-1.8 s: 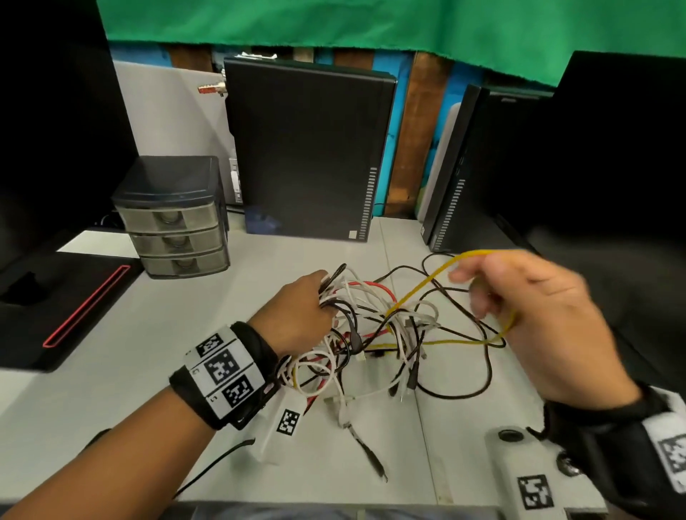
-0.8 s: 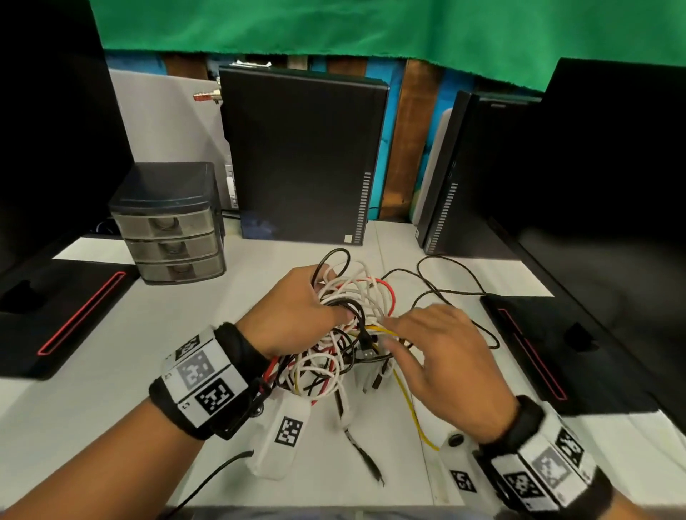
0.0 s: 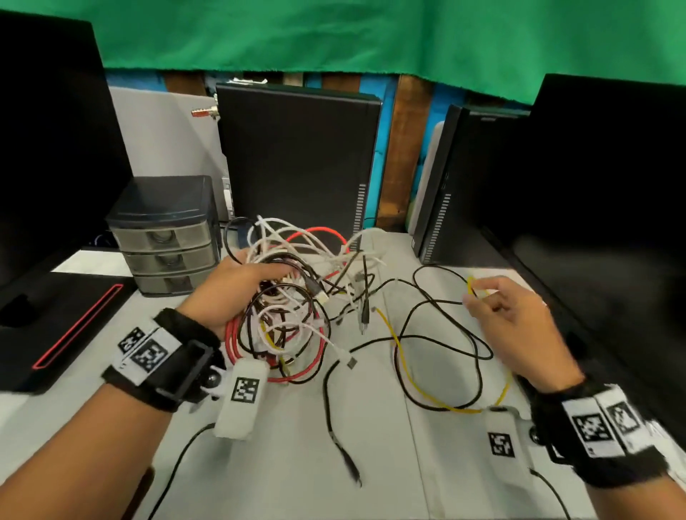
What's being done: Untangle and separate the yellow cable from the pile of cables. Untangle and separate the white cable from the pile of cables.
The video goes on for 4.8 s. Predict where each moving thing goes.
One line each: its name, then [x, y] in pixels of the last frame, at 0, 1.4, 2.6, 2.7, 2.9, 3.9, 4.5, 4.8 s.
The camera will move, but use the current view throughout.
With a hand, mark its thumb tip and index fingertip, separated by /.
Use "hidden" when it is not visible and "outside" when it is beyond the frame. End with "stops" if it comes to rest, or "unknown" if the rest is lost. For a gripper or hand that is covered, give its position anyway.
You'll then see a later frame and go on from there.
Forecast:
tangled bundle of cables: [289, 300] [275, 273] [247, 281] [254, 277] [260, 267] [229, 269] [258, 262] [261, 261]
yellow cable: [439, 386] [373, 342] [433, 172] [435, 168] [373, 306] [509, 194] [434, 298] [434, 298]
left hand: [294, 275]/[302, 259] [255, 243]/[280, 244] [210, 267]/[224, 263] [220, 259]/[235, 255] [228, 250]/[244, 245] [198, 241]/[212, 240] [235, 210]/[262, 213] [234, 214]/[258, 218]
right hand: [465, 294]/[466, 291] [304, 307]/[311, 282] unknown

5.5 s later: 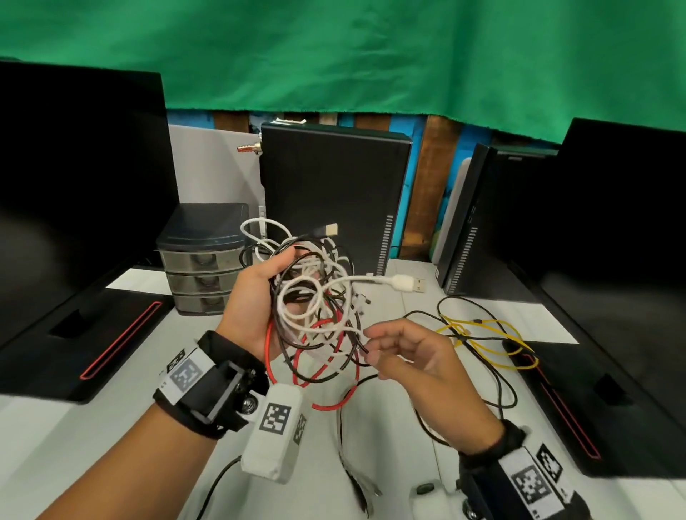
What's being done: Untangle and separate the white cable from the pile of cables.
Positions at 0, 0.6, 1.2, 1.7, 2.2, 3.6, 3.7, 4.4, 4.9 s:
tangled bundle of cables: [311, 300] [311, 298] [326, 306] [334, 314] [353, 331] [319, 301] [317, 300] [242, 258] [290, 271]
white USB cable: [343, 287] [348, 358] [402, 322] [408, 324] [415, 373] [422, 329] [429, 320] [449, 282] [354, 260]
left hand: [298, 248]/[327, 254] [295, 242]/[319, 248] [322, 263]/[333, 268] [332, 272]/[337, 279] [351, 277]/[367, 284] [309, 250]/[328, 259] [300, 246]/[322, 254] [225, 224]/[247, 224] [295, 243]/[312, 241]
right hand: [366, 355]/[364, 338] [383, 357]/[362, 349] [477, 341]/[465, 358] [482, 336]/[468, 333] [398, 393]/[403, 392] [460, 350]/[451, 355] [473, 342]/[464, 349] [601, 314]/[594, 323] [354, 272]/[347, 275]

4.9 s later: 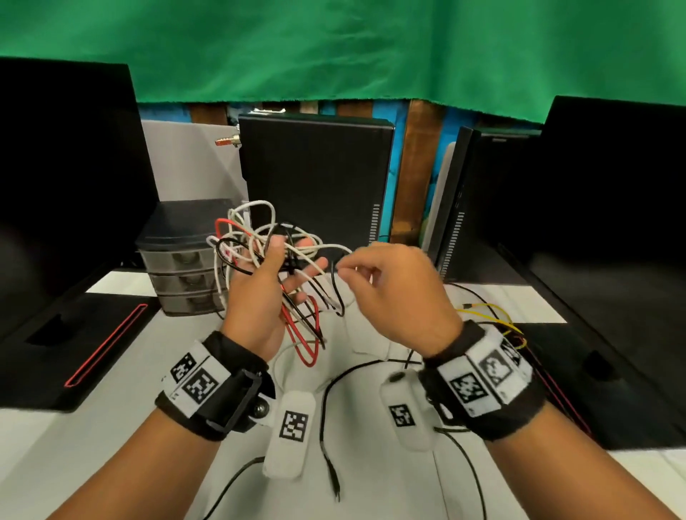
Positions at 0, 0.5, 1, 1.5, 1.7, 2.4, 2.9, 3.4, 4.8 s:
tangled bundle of cables: [273, 266] [295, 268] [317, 287] [323, 286] [308, 268] [314, 260] [331, 271] [335, 280] [334, 282]
white USB cable: [338, 252] [335, 242] [333, 256] [317, 227] [300, 261] [309, 318] [365, 236] [359, 240] [352, 242]
left hand: [277, 237]/[294, 235] [307, 243]/[324, 239] [327, 264]/[326, 261] [333, 282]/[329, 287] [318, 261]/[320, 262] [315, 259]/[323, 245] [331, 268]/[342, 260] [337, 270]/[351, 268] [334, 276]/[343, 292]
right hand: [338, 264]/[332, 267] [337, 225]/[341, 238] [322, 236]/[334, 257] [306, 182]/[318, 220] [283, 251]/[294, 286] [293, 348]/[334, 387] [376, 176]/[383, 207] [342, 228]/[326, 212] [344, 205]/[352, 212]

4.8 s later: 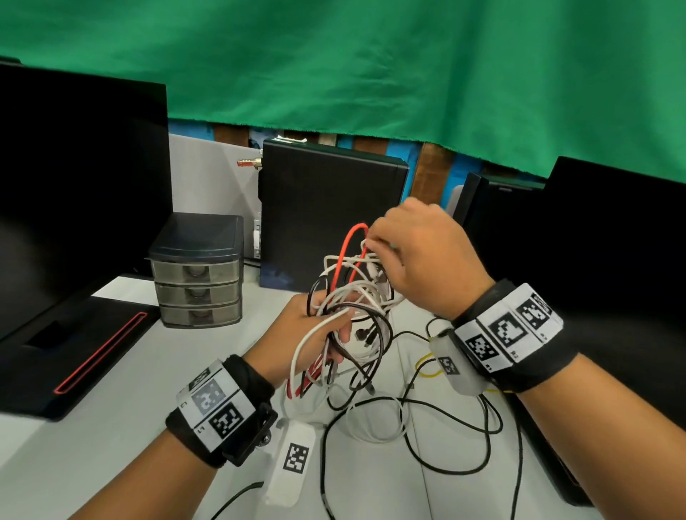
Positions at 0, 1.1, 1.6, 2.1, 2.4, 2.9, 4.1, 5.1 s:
tangled bundle of cables: [348, 311] [330, 309] [274, 317] [230, 307] [235, 301] [292, 293] [368, 350] [415, 397]
white USB cable: [370, 273] [343, 323] [450, 224] [528, 226] [558, 226] [510, 344] stops
left hand: [349, 305]/[356, 322] [341, 294]/[349, 307] [264, 289]/[274, 294] [222, 280]/[227, 288] [232, 273]/[234, 286] [288, 259]/[293, 273] [352, 303]/[340, 319] [410, 387]/[409, 350]
right hand: [368, 239]/[373, 246] [336, 327]/[350, 338] [512, 172]/[503, 200] unknown

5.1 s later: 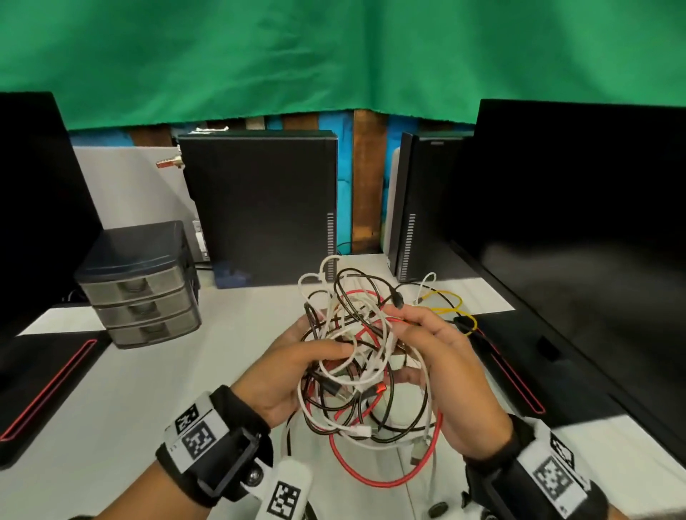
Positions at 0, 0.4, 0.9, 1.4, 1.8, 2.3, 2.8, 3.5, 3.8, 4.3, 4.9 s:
tangled bundle of cables: [359, 365] [355, 344] [351, 350] [327, 346] [320, 351] [276, 346] [262, 343] [263, 317] [261, 313] [268, 318] [263, 334]
thin black USB cable: [386, 295] [393, 301] [405, 302] [439, 275] [453, 277] [430, 288] [362, 319] [272, 314] [270, 302] [293, 266] [273, 158]
left hand: [351, 356]/[354, 320] [342, 343]/[331, 286] [346, 342]/[339, 290] [319, 332]/[314, 281] [307, 334]/[314, 284] [270, 296]/[284, 282] [257, 279]/[281, 290] [275, 302]/[289, 282] [259, 319]/[279, 279] [283, 294]/[268, 271] [273, 296]/[281, 298]
right hand: [393, 321]/[381, 317] [409, 306]/[405, 312] [396, 316]/[397, 323] [485, 260]/[466, 282] [513, 259]/[494, 276] [506, 273]/[493, 289] [461, 273]/[464, 264] [259, 332]/[263, 324] [260, 322]/[270, 316] [308, 252]/[301, 250] [282, 84]/[267, 90]

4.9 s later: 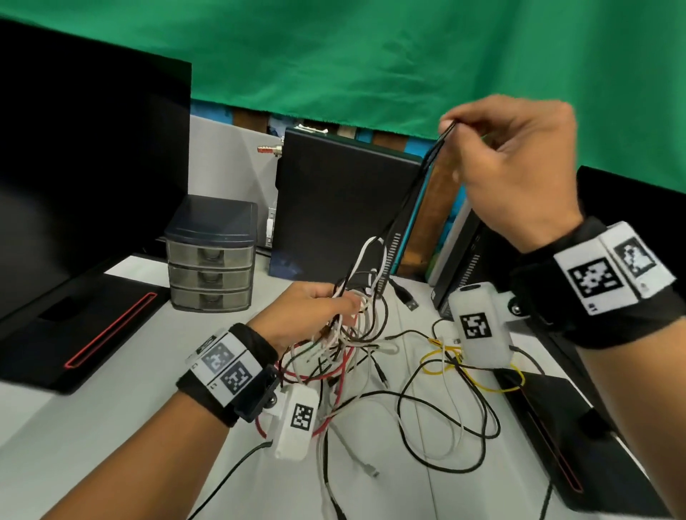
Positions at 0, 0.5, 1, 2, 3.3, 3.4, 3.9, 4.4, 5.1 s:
tangled bundle of cables: [338, 338] hidden hidden hidden [307, 344] [309, 347] [299, 338] [288, 302] [271, 318]
thin black USB cable: [418, 182] hidden hidden hidden [357, 348] [359, 343] [386, 259] [471, 222] [447, 319]

